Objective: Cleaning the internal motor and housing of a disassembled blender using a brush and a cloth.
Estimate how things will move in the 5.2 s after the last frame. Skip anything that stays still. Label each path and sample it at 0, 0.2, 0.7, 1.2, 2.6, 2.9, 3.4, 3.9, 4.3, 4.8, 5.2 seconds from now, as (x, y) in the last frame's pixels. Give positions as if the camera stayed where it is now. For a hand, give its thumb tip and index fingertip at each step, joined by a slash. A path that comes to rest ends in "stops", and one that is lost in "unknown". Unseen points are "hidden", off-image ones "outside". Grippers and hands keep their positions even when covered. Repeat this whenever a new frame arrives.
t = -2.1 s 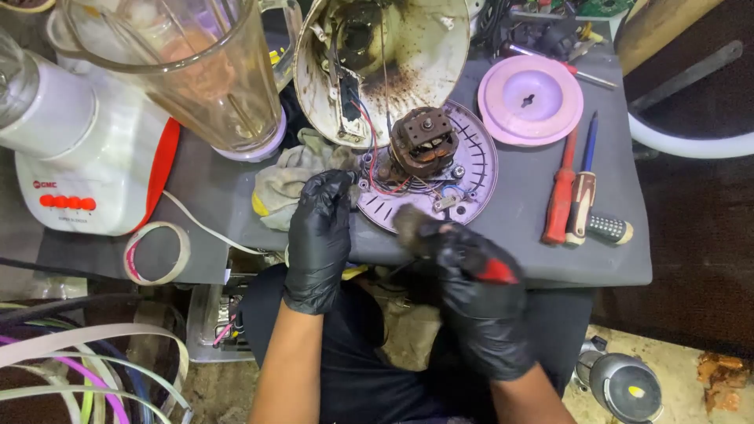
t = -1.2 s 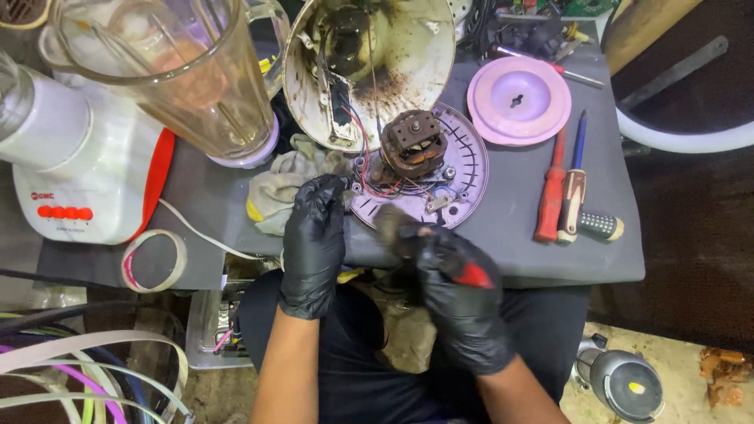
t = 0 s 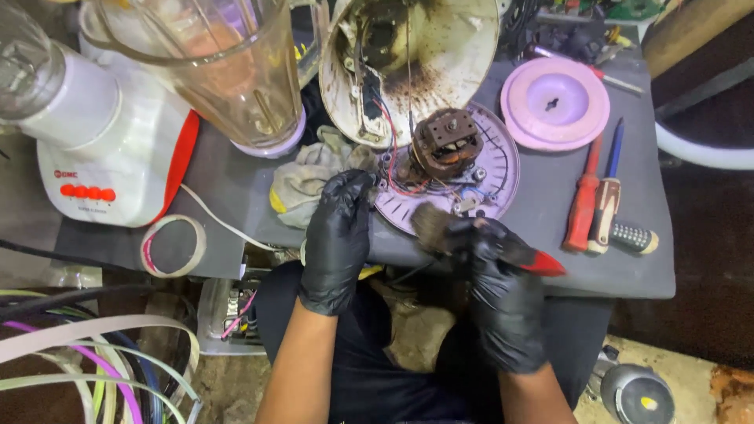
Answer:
paintbrush with red-tipped handle: (485, 245) (432, 241) (453, 280) (548, 274) (508, 289) (516, 267) (484, 233) (478, 219) (483, 227) (482, 233) (489, 231)
left hand: (361, 195)/(370, 175) (359, 197)/(368, 177) (371, 195)/(370, 175) (377, 195)/(369, 171) (373, 186)/(369, 179) (371, 187)/(369, 175) (370, 191)/(368, 175) (366, 190)/(367, 174) (366, 194)/(372, 178) (372, 192)/(373, 177) (376, 195)/(380, 178)
right hand: (478, 232)/(462, 227) (422, 232)/(417, 219) (446, 264)/(432, 249) (552, 270)/(525, 259) (555, 270)/(537, 265) (510, 245)/(490, 258) (475, 222)/(464, 231) (455, 207)/(450, 207) (471, 213)/(460, 224) (458, 215)/(456, 212) (437, 202)/(436, 207)

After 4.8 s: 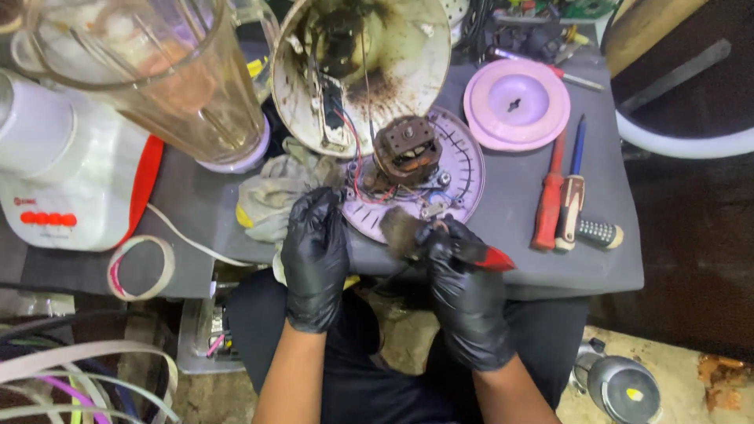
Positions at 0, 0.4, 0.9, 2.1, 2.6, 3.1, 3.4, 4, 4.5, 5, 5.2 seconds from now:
paintbrush with red-tipped handle: (448, 244) (452, 243) (460, 236) (455, 231) (452, 239) (458, 241) (419, 233) (415, 226) (407, 231) (420, 274) (389, 278)
left hand: (335, 209)/(336, 194) (339, 211)/(343, 195) (339, 210)/(339, 191) (340, 213)/(339, 191) (339, 218)/(338, 196) (331, 217)/(334, 197) (339, 214)/(339, 193) (342, 216)/(336, 192) (337, 213)/(329, 198) (281, 213)/(290, 202) (286, 209)/(297, 198)
right hand: (423, 228)/(422, 224) (399, 217)/(399, 221) (411, 218)/(412, 217) (419, 207)/(411, 212) (423, 211)/(413, 218) (448, 222)/(433, 230) (412, 207)/(412, 200) (394, 207)/(397, 186) (403, 224)/(410, 193) (405, 276)/(407, 245) (376, 290)/(375, 251)

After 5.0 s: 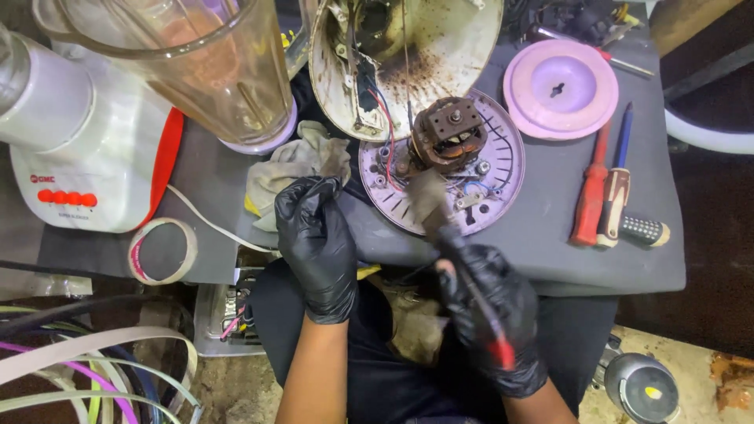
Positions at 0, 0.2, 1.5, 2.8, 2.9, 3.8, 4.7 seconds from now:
paintbrush with red-tipped handle: (462, 265) (426, 267) (527, 271) (478, 256) (482, 255) (527, 219) (531, 208)
grey cloth with yellow patch: (292, 168) (292, 168) (292, 168) (292, 168) (292, 168) hidden (378, 236)
left hand: (317, 194)/(327, 183) (322, 190)/(334, 179) (361, 189)/(365, 174) (375, 195)/(373, 178) (365, 196)/(369, 179) (354, 196)/(355, 185) (359, 272)/(324, 230)
right hand: (445, 267)/(449, 234) (410, 279)/(413, 239) (533, 258)/(516, 244) (475, 243)/(459, 235) (468, 241)/(453, 233) (541, 279)/(519, 210) (406, 245)/(402, 224)

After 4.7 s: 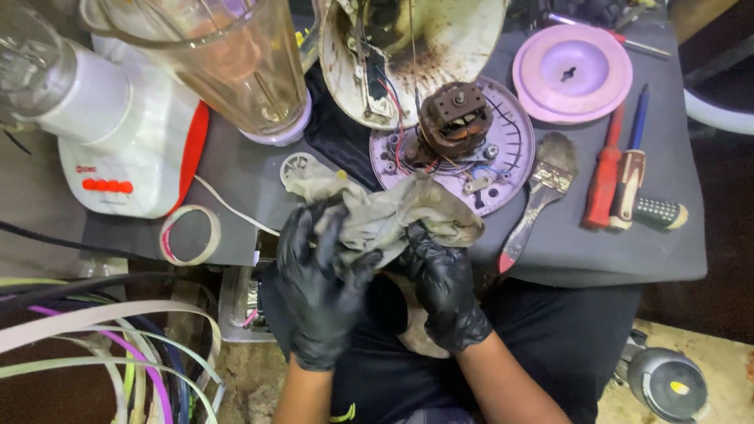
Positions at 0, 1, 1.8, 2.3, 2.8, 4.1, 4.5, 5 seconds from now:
grey cloth with yellow patch: (386, 214) (388, 255) (448, 276) (444, 218) (391, 206) (422, 218) (441, 211) (439, 208)
left hand: (371, 253)/(337, 213) (302, 206)/(288, 186) (453, 321)/(451, 278) (365, 199)/(372, 182) (382, 212)/(382, 199) (373, 202)/(383, 180) stops
right hand: (419, 234)/(415, 213) (468, 285)/(435, 238) (481, 240)/(453, 230) (436, 252)/(451, 222) (386, 230)/(394, 200) (423, 245)/(442, 211) (427, 243)/(440, 231) (422, 241)/(431, 230)

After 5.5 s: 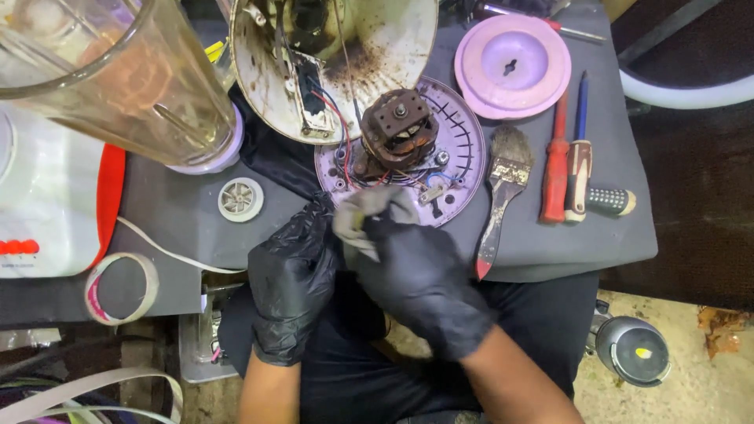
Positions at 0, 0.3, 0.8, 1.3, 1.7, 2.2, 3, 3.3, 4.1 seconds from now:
grey cloth with yellow patch: (369, 218) (384, 223) (370, 221) (369, 218) (372, 223) (407, 224) (449, 199) (414, 229) (463, 201)
left hand: (341, 228)/(338, 216) (342, 231)/(333, 218) (340, 231)/(335, 228) (337, 241)/(338, 211) (330, 233)/(330, 205) (368, 248)/(374, 220) (404, 250)/(405, 227) (387, 245)/(389, 225) (411, 240)/(406, 215)
right hand: (346, 257)/(363, 236) (359, 265)/(368, 235) (354, 260)/(363, 234) (357, 259)/(360, 215) (362, 265)/(364, 215) (400, 267)/(399, 239) (438, 229)/(449, 219) (407, 277)/(421, 244) (474, 231)/(460, 193)

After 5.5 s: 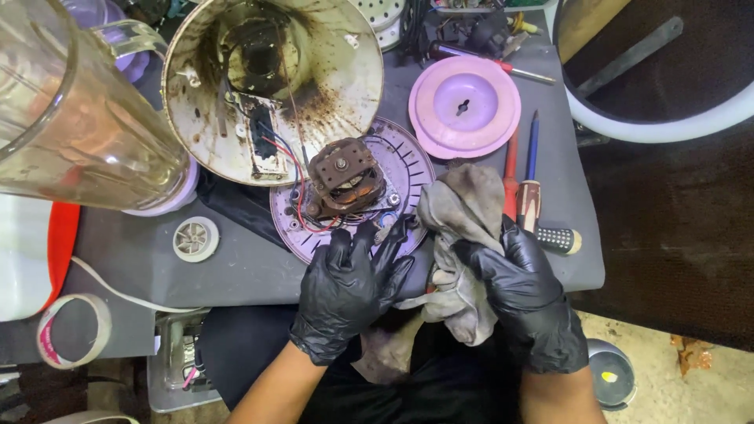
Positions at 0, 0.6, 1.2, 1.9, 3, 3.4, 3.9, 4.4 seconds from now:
grey cloth with yellow patch: (462, 241) (431, 188) (431, 197) (425, 186) (421, 186) (420, 170) stops
left hand: (401, 255)/(376, 222) (416, 264)/(397, 228) (412, 260)/(381, 232) (411, 260)/(383, 224) (413, 256)/(384, 214) stops
right hand: (457, 237)/(463, 200) (402, 219)/(418, 180) (425, 200)/(440, 172) (420, 219)/(424, 188) (423, 213)/(412, 205) (419, 196)/(413, 190) stops

